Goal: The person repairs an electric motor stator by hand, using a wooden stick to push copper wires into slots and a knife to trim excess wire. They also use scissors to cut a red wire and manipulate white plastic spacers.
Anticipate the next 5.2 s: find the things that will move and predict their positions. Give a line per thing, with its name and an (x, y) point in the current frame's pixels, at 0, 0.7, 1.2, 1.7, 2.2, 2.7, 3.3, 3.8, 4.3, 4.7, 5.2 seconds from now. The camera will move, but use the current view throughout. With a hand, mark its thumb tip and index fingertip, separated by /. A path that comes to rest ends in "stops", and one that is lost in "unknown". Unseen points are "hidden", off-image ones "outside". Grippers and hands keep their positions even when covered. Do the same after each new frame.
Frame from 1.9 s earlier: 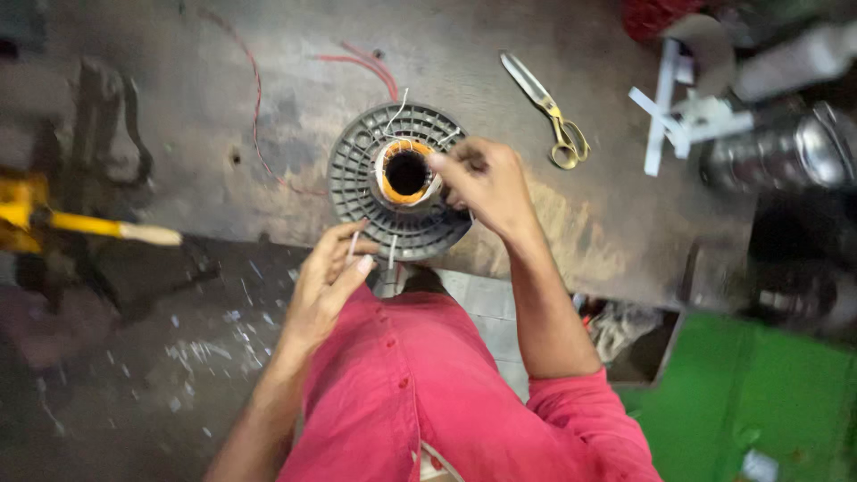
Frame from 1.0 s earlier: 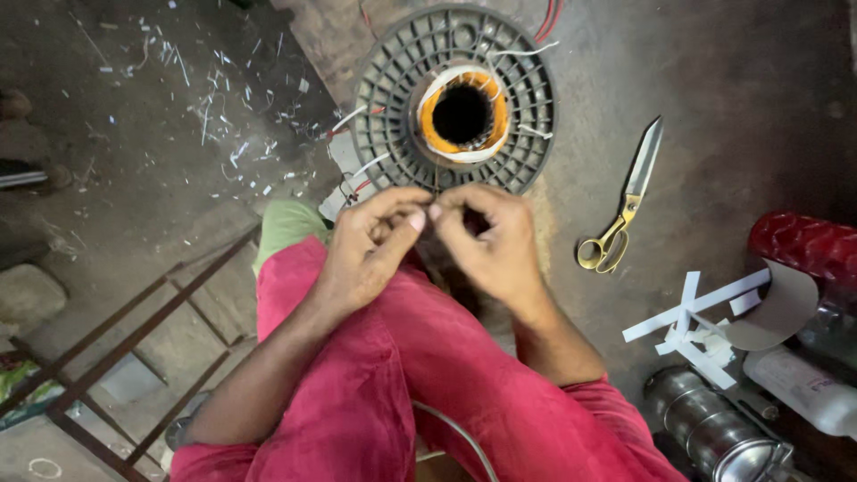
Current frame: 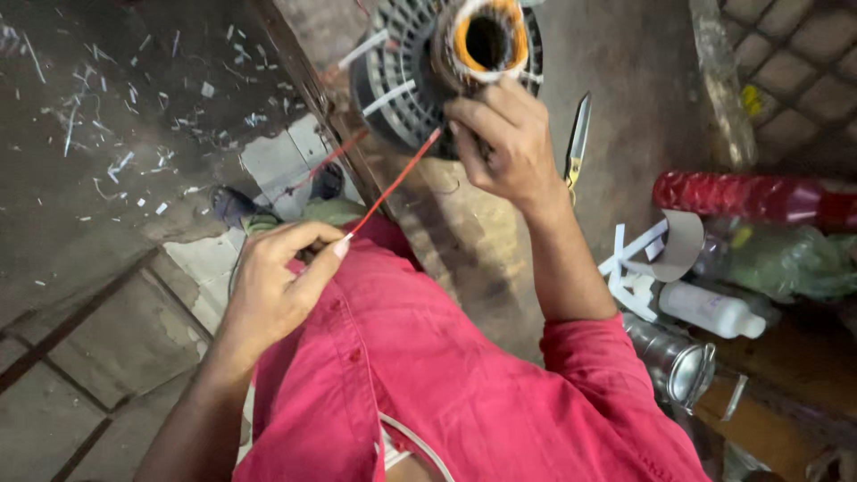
short red lead wire: (394, 185) (439, 187) (429, 202) (429, 189) (423, 190) (441, 196) (444, 215) (440, 220) stops
left hand: (346, 256)/(345, 251) (353, 255)/(351, 247) (415, 202)/(429, 194) (417, 133)/(417, 117) (429, 149)/(424, 137) (428, 152)/(412, 149) (434, 149)/(411, 159) (427, 160)/(415, 136) (418, 159)/(408, 152) (417, 156)/(402, 160) (416, 149)/(402, 155)
right hand: (457, 131)/(452, 117) (416, 210)/(411, 226) (430, 232)/(415, 240) (434, 230)/(432, 230) (438, 201)/(438, 171) (448, 179)/(447, 192) (451, 181)/(447, 185) (448, 184)/(445, 189) (448, 181)/(445, 188) (446, 182)/(443, 186) (446, 185)/(439, 196)

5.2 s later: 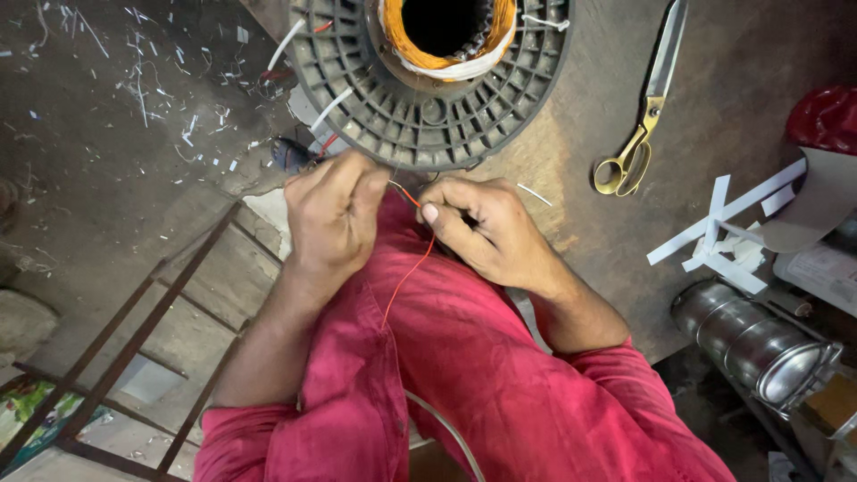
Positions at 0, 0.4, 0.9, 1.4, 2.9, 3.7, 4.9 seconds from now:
short red lead wire: (431, 245) (431, 244) (430, 239) (422, 237) (408, 220) (513, 194) (513, 194)
left hand: (389, 167)/(374, 175) (387, 172)/(377, 171) (389, 167)/(380, 170) (394, 152)/(385, 166) (368, 224)/(363, 231) (407, 161)/(430, 147) (477, 182)/(472, 165)
right hand: (428, 211)/(425, 217) (426, 213)/(424, 216) (425, 214)/(426, 220) (419, 219)/(422, 225) (421, 162)/(411, 179) (550, 138)/(558, 110) (565, 178)/(591, 153)

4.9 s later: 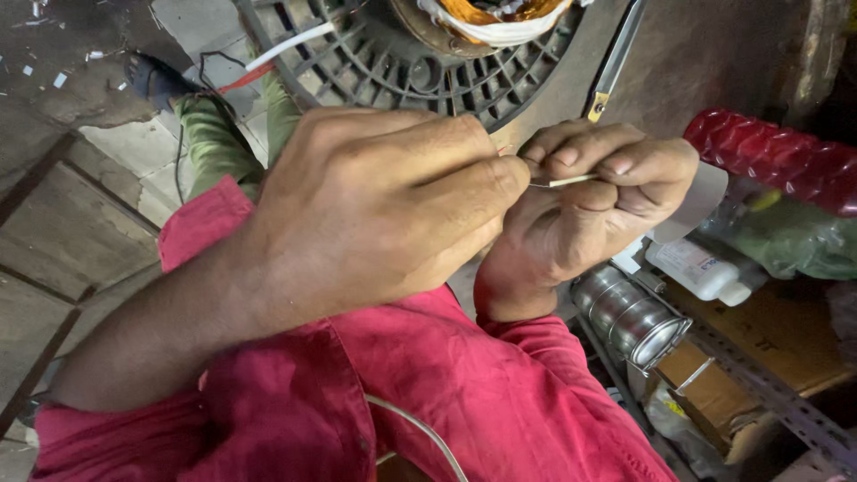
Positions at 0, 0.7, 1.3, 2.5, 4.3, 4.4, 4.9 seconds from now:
gold-handled scissors: (601, 96) (601, 96) (601, 96) (570, 106) outside outside outside
thin pale yellow sleeve: (570, 179) (612, 157) hidden hidden hidden hidden hidden
left hand: (512, 197)/(517, 177) (470, 244)/(492, 215) (249, 120)/(293, 83) (566, 351)/(582, 329) unknown
right hand: (601, 200)/(620, 171) (645, 164)/(672, 153) (596, 190)/(607, 175) (559, 164)/(574, 149) (677, 51)/(693, 61) (668, 57)/(706, 47) (540, 297)/(550, 283)

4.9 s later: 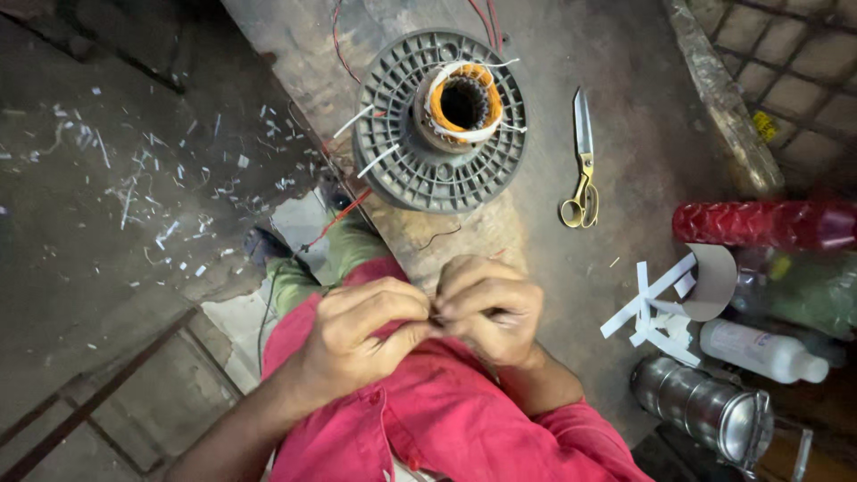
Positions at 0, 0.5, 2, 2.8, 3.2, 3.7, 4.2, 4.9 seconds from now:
thin pale yellow sleeve: hidden hidden (529, 234) (510, 233) (502, 232) (471, 223) (413, 180) (430, 198)
left hand: (428, 319)/(421, 304) (427, 224)/(439, 200) (454, 230)/(453, 213) (451, 200)/(447, 193) (447, 199)/(450, 188) (446, 207)/(441, 196) (428, 215)/(422, 195) (406, 230)/(407, 221)
right hand: (450, 316)/(453, 306) (430, 241)/(432, 234) (523, 239)/(576, 199) (508, 228)/(583, 208) (487, 226)/(555, 201) (519, 266)/(595, 251) (452, 231)/(477, 207) (426, 179)/(439, 157)

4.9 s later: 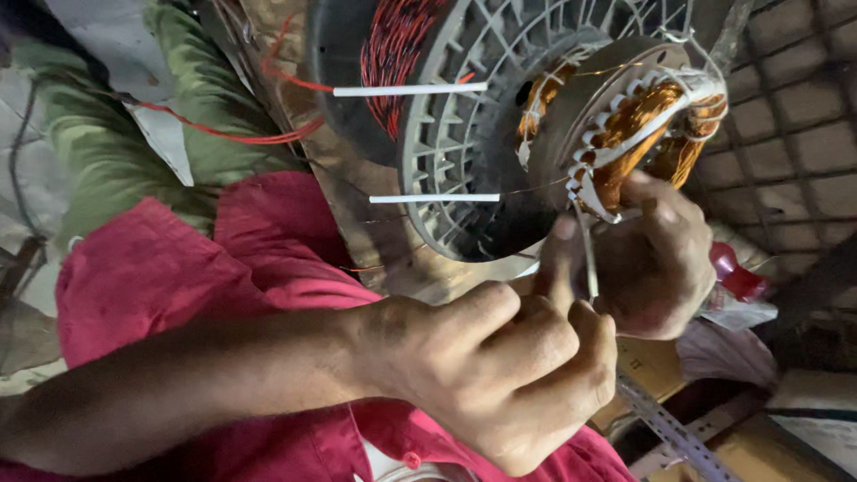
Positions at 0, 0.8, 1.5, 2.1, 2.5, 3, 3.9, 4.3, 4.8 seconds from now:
copper-wound motor stator: (619, 131) (619, 131) (628, 120) (646, 125) (658, 104) (636, 198) (597, 297) (584, 297) (589, 277)
thin pale yellow sleeve: (589, 257) (608, 255) hidden hidden hidden hidden (658, 329) (636, 328) (669, 310)
left hand: (559, 330)/(559, 307) (552, 326)/(539, 312) (551, 334)/(545, 313) (545, 346)/(539, 330) (546, 345)/(533, 323) (565, 331)/(605, 223) (560, 359)/(664, 295) (546, 358)/(652, 290) (543, 332)/(638, 298)
right hand: (581, 200)/(660, 210) (581, 223)/(650, 218) (590, 208)/(620, 218) (630, 211)/(644, 215) (633, 208)/(702, 193) (680, 338)/(657, 190) (702, 344)/(672, 305) (660, 331)/(665, 311) (605, 381)/(651, 405)

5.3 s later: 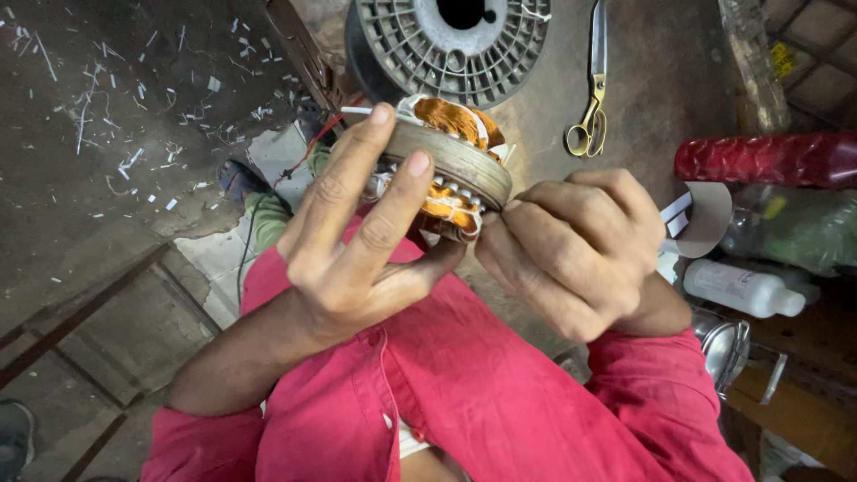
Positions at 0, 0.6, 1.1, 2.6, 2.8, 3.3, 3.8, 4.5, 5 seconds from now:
copper-wound motor stator: (439, 167) (448, 179) (464, 203) (460, 234) (459, 230) (444, 230) (437, 238) (455, 246) (481, 280)
thin pale yellow sleeve: (508, 157) (515, 168) (536, 190) (535, 219) (532, 213) (516, 213) (511, 227) (530, 238) hidden
left hand: (463, 215)/(425, 161) (465, 225)/(424, 169) (470, 264)/(444, 198) (397, 278)/(396, 223) (407, 280)/(429, 266) (386, 268)/(377, 211) (373, 272)/(355, 200) (384, 284)/(369, 204) (391, 300)/(408, 221)
right hand: (480, 222)/(492, 221) (467, 226)/(491, 226) (498, 246)/(535, 249) (499, 296)/(527, 270) (508, 280)/(526, 270) (511, 287)/(519, 276) (511, 306)/(541, 277) (504, 313)/(535, 292) (559, 306)/(558, 227)

